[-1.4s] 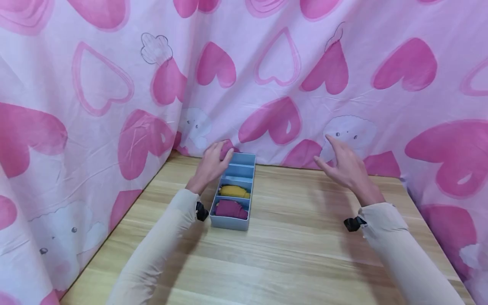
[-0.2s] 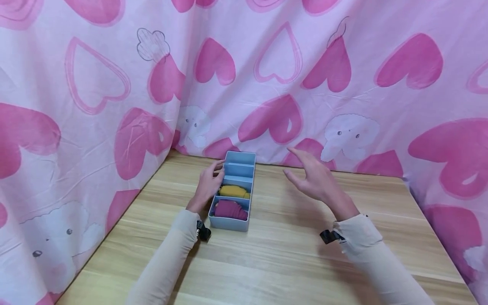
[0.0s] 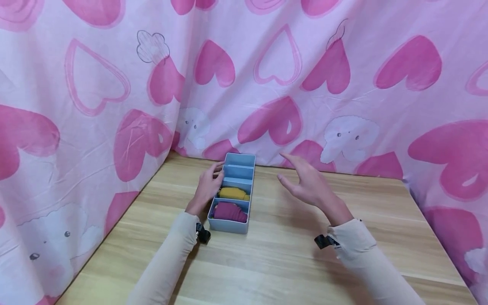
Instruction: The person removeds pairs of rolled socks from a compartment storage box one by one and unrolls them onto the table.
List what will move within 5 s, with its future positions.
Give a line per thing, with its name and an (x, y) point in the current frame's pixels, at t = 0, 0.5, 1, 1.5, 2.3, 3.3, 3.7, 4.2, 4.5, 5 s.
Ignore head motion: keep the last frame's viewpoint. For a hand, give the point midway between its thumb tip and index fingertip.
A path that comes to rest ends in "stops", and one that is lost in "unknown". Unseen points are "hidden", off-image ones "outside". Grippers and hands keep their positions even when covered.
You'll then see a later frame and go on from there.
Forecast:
purple and maroon striped sock: (230, 213) (230, 213) (230, 213) (230, 213) (225, 211) (227, 210) (230, 207) (235, 200) (242, 197) (257, 193)
right hand: (280, 165) (261, 182) (246, 200) (234, 210) (229, 215) (230, 216) (233, 211) (240, 201) (245, 198) (261, 195)

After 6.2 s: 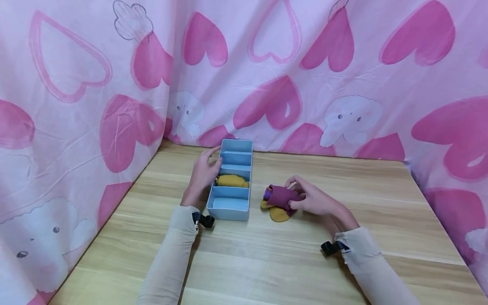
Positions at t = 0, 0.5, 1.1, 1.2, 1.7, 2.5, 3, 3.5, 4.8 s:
purple and maroon striped sock: (281, 198) (281, 195) (286, 194) (286, 193) (285, 190) (283, 185) stops
left hand: (221, 151) (261, 171) (286, 207) (286, 208) (292, 220) (296, 219) (296, 214) (289, 213) (292, 211)
right hand: (288, 197) (289, 191) (290, 188) (291, 188) (291, 187) (290, 184) stops

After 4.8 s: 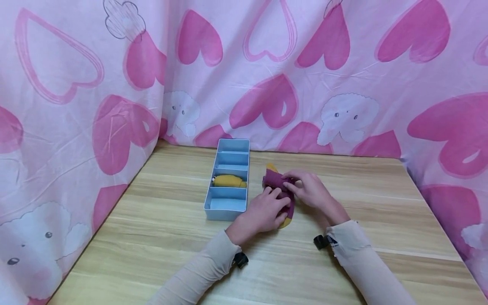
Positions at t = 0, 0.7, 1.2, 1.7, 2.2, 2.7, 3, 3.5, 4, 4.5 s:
left hand: (290, 211) (290, 210) (290, 211) (290, 212) (290, 213) (290, 212) (290, 213) (290, 214) (293, 217) (294, 220)
right hand: (284, 182) (283, 177) (284, 176) (286, 170) (286, 171) (292, 165) (291, 168) (297, 159) (291, 163) (296, 164)

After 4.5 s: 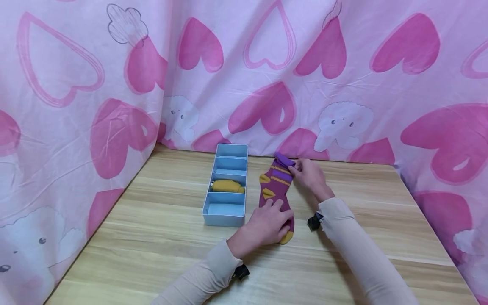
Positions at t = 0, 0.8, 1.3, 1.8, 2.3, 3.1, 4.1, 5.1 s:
purple and maroon striped sock: (276, 191) (281, 193) (285, 193) (296, 203) (293, 202) (298, 199) (300, 201) (300, 190)
purple and maroon striped sock: hidden hidden hidden (271, 180) (271, 182) (273, 184) (273, 186) (270, 204)
left hand: (292, 224) (295, 228) (293, 217) (289, 193) (282, 195) (276, 205) (277, 207) (280, 192)
right hand: (294, 170) (291, 170) (284, 191) (286, 194) (287, 192) (297, 187) (290, 194) (291, 181)

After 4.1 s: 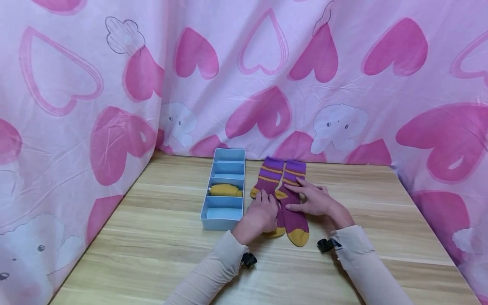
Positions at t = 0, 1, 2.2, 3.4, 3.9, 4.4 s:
purple and maroon striped sock: (291, 201) (288, 186) stops
purple and maroon striped sock: (268, 188) (264, 204) stops
left hand: (275, 209) (277, 194) (219, 171) stops
right hand: (287, 196) (288, 183) (254, 192) (228, 189) stops

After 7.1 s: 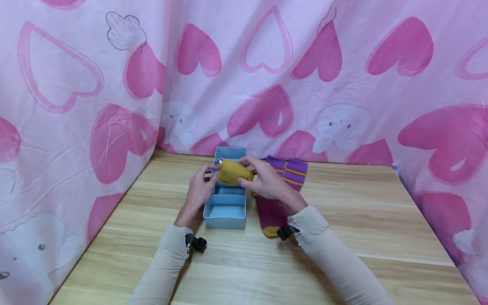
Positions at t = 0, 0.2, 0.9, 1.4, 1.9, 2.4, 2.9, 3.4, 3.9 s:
rolled yellow socks: (234, 173) (237, 172) (259, 175) (269, 179) (284, 183) (293, 190) (307, 193) (313, 195) (315, 194)
right hand: (237, 173) (240, 171) (262, 175) (273, 180) (289, 183) (300, 188) (313, 189) (319, 191) (319, 191)

